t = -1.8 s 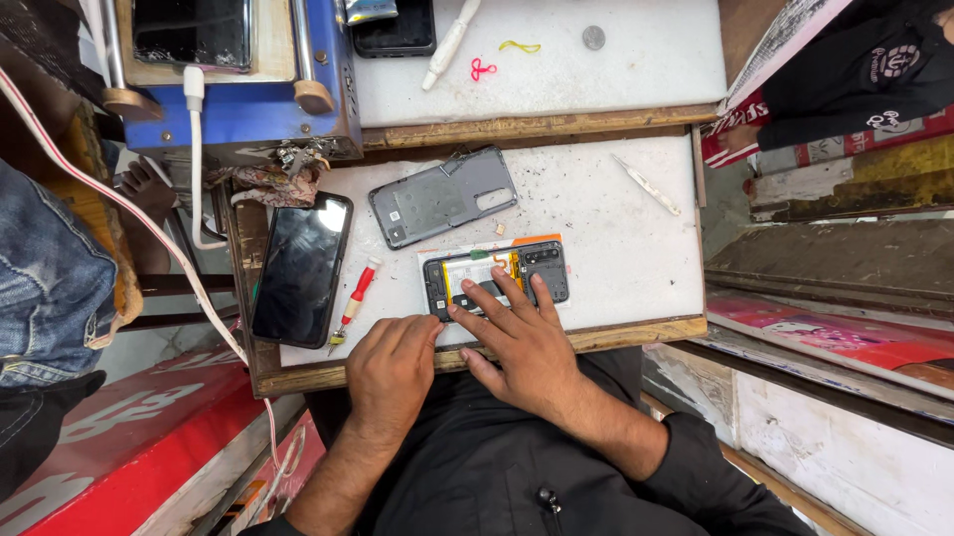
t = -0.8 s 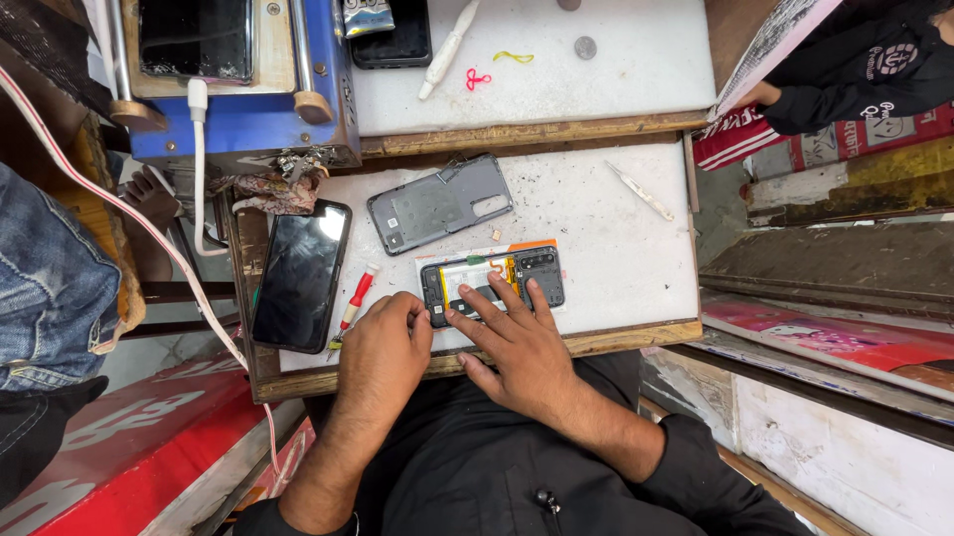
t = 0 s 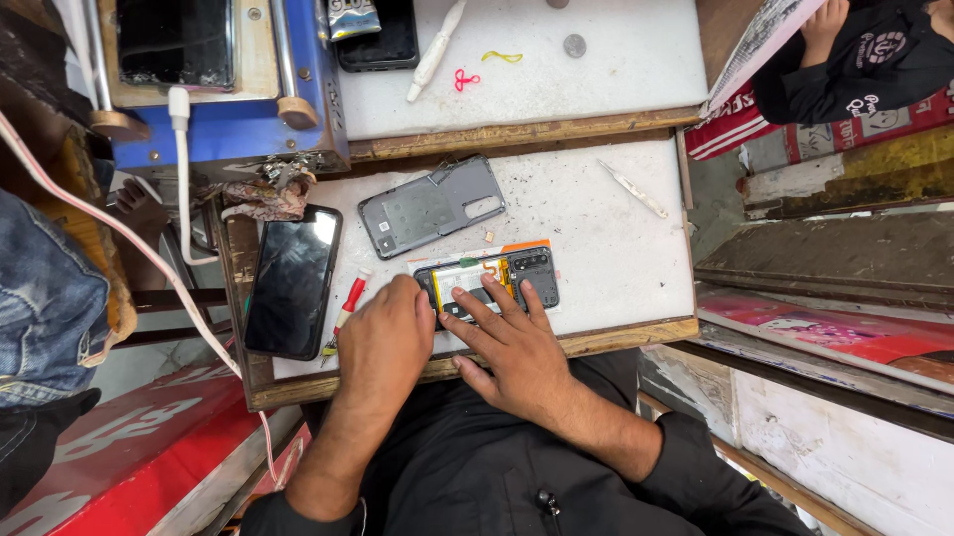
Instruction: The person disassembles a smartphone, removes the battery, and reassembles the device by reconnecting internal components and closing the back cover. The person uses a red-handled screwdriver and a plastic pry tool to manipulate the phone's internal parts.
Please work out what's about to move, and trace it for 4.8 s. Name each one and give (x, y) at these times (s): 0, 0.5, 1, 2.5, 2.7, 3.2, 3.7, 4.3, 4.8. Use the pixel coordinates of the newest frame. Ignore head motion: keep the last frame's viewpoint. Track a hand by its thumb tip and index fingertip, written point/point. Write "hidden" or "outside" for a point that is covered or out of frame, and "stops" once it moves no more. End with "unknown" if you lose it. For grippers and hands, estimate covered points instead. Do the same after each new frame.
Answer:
red-handled screwdriver: (350, 301) (354, 293) (364, 296) (384, 293) (409, 277) (512, 236) (512, 223) (324, 288) (499, 308)
left hand: (426, 297)/(412, 299) (367, 330)/(349, 308) (369, 308)/(347, 305) (393, 300)/(350, 252) (426, 292)/(405, 246) (504, 271)/(504, 263) (509, 269)/(500, 256) (358, 310)/(349, 276) (510, 315)/(487, 276)
right hand: (461, 362)/(446, 317) (465, 364)/(450, 319) (580, 250)/(576, 235) (581, 200)/(592, 209) (584, 238)/(590, 240) (538, 316)/(544, 306) (536, 308)/(544, 301) (527, 323)/(533, 316) (507, 327)/(518, 314)

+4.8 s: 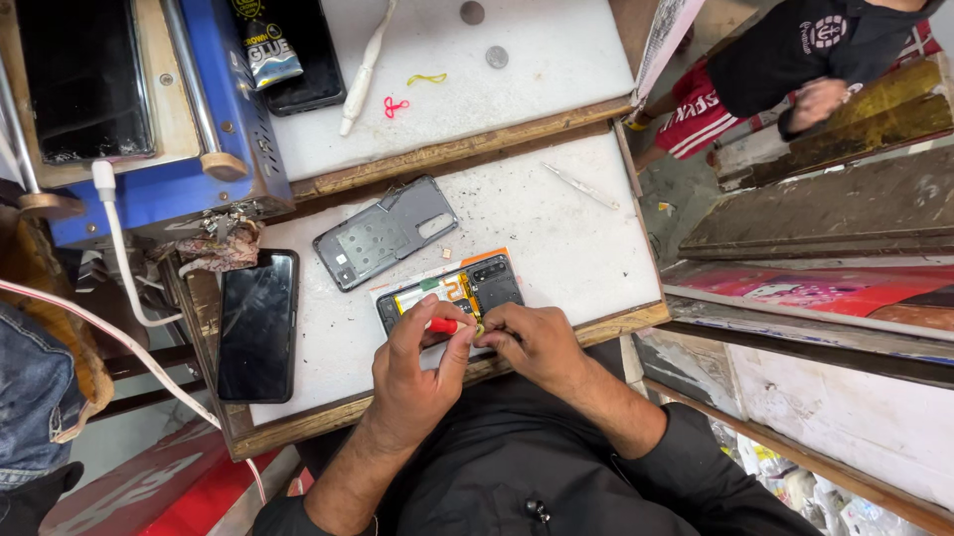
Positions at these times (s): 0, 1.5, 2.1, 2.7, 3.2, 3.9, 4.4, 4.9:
red-handled screwdriver: (444, 326) hidden hidden hidden hidden (385, 266) (393, 274) (376, 279)
left hand: (469, 329)/(432, 296) (474, 276)/(505, 244) (477, 273)/(496, 237) (479, 266)/(499, 233) (476, 260)/(494, 229) (414, 264)/(368, 234) (424, 278)/(371, 241) (410, 280)/(378, 244)
right hand: (479, 339)/(488, 324) (504, 309)/(505, 302) (499, 321)/(499, 278) (495, 322)/(498, 281) (495, 323)/(500, 285) (482, 311)/(479, 283) (468, 301)/(469, 288) (491, 279)/(495, 272)

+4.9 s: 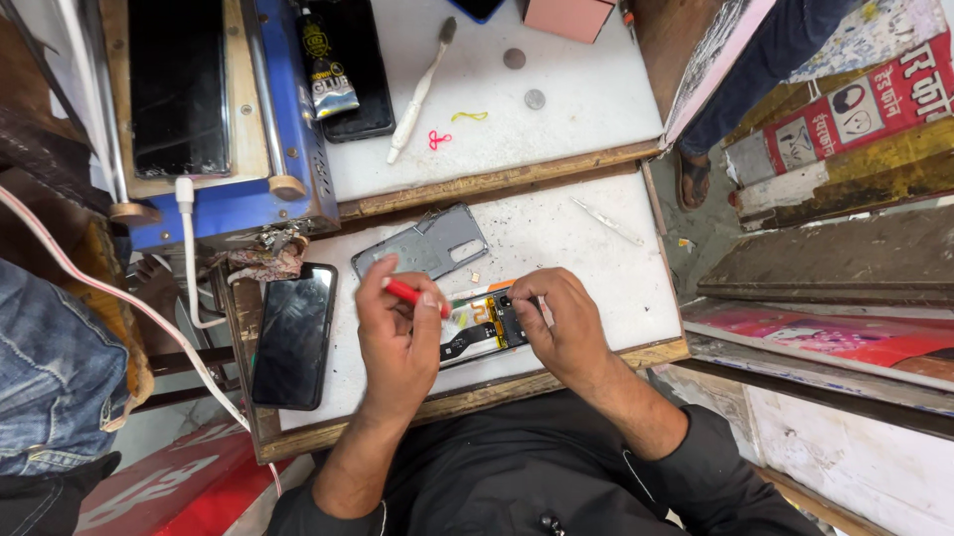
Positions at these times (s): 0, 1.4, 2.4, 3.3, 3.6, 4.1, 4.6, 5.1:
red-handled screwdriver: (410, 295) (443, 354) (455, 364) (497, 308) hidden hidden hidden hidden
left hand: (440, 298)/(414, 263) (463, 382)/(455, 374) (477, 362)/(443, 345) (512, 315)/(496, 290) (510, 328)/(538, 304) (515, 319)/(544, 289) (513, 322)/(544, 292) (524, 334)/(544, 304)
right hand: (515, 301)/(520, 294) (501, 339)/(504, 327) (496, 355)/(499, 342) (570, 290)/(569, 285) (565, 290)/(565, 286) (555, 293)/(554, 285) (554, 293)/(554, 285) (533, 262)/(528, 245)

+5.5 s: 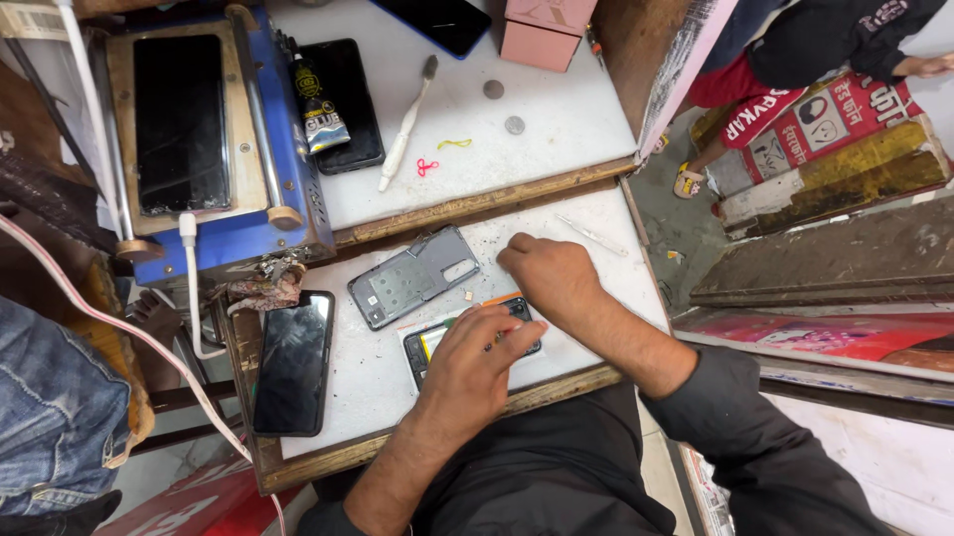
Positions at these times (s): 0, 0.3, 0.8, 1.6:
left hand: (506, 348)/(540, 319) (507, 345)/(536, 320) (483, 323)/(449, 291) (487, 329)/(442, 310)
right hand: (516, 269)/(511, 264) (509, 265)/(508, 257) (524, 294)/(521, 297) (505, 326)/(506, 322)

